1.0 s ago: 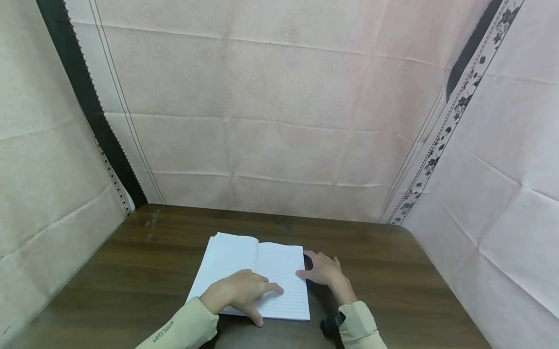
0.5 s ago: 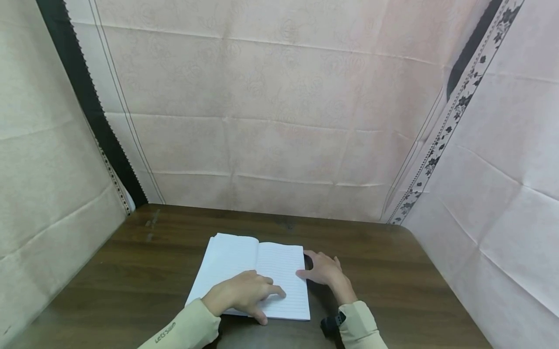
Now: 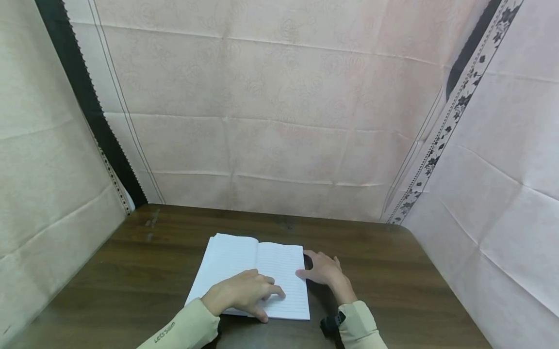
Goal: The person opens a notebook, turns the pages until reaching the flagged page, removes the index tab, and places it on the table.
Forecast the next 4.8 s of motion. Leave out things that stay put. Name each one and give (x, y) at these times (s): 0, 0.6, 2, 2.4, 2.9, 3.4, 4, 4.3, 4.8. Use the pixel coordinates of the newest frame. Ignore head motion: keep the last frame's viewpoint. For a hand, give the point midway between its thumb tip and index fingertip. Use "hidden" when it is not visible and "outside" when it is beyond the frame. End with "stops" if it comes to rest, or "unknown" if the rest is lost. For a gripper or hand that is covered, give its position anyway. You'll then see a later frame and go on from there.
left hand: (274, 309) (277, 303) (291, 296) (285, 277) (272, 260) (260, 269) (248, 270) (237, 270) (236, 264)

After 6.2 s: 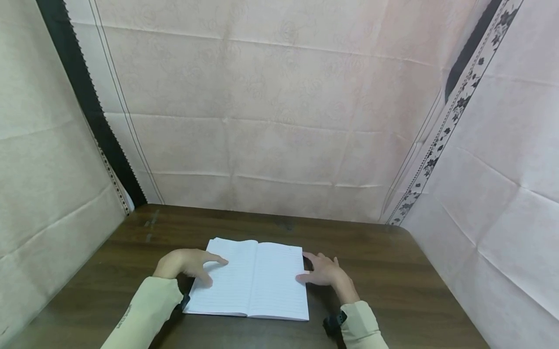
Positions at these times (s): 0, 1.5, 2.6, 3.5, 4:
left hand: (217, 275) (265, 296) (280, 297) (285, 302) (280, 312)

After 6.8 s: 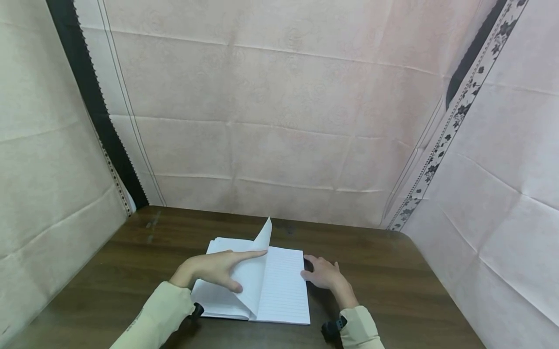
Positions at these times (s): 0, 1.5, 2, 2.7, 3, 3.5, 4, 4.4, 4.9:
left hand: (251, 271) (228, 262) (220, 272) (219, 271) (228, 276) (246, 285) (260, 291) (267, 298) (272, 310)

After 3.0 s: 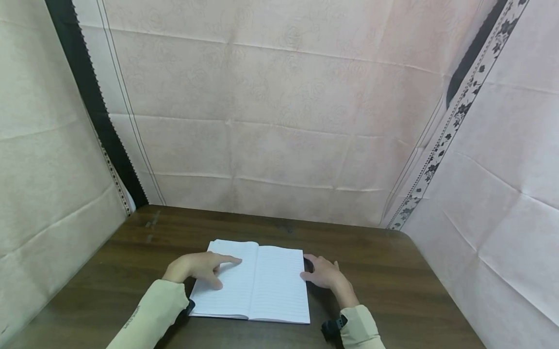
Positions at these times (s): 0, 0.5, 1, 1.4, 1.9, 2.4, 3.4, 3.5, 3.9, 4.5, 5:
left hand: (228, 275) (246, 284) (260, 291) (267, 297) (271, 309) (274, 308) (277, 290) (277, 283) (274, 270) (269, 258) (261, 252)

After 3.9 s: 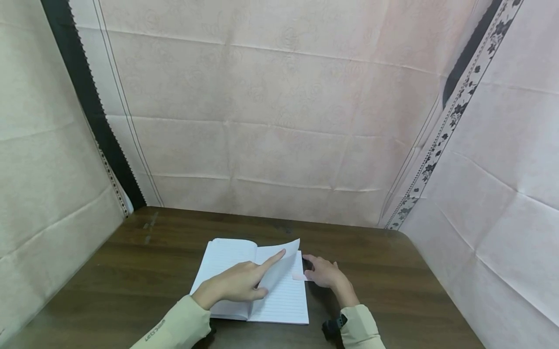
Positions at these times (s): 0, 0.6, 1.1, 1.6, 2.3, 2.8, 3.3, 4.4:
left hand: (273, 271) (268, 259) (260, 252) (255, 262) (243, 268) (232, 277) (230, 273) (232, 262)

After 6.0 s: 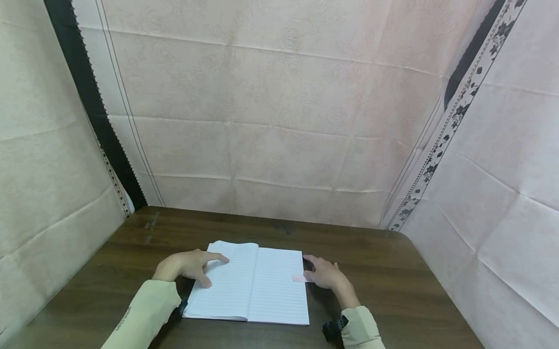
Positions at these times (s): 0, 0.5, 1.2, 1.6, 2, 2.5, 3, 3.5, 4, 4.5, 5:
small pink index tab: (300, 278) (300, 278) (300, 278) (299, 277) (299, 276) (301, 272) (304, 269) (313, 274) (315, 281) stops
left hand: (216, 275) (225, 277) (243, 286) (249, 296) stops
right hand: (302, 265) (299, 269) (298, 278) (298, 280) (298, 280) (301, 277) (307, 274) (313, 277) (316, 282) (318, 279) (316, 275)

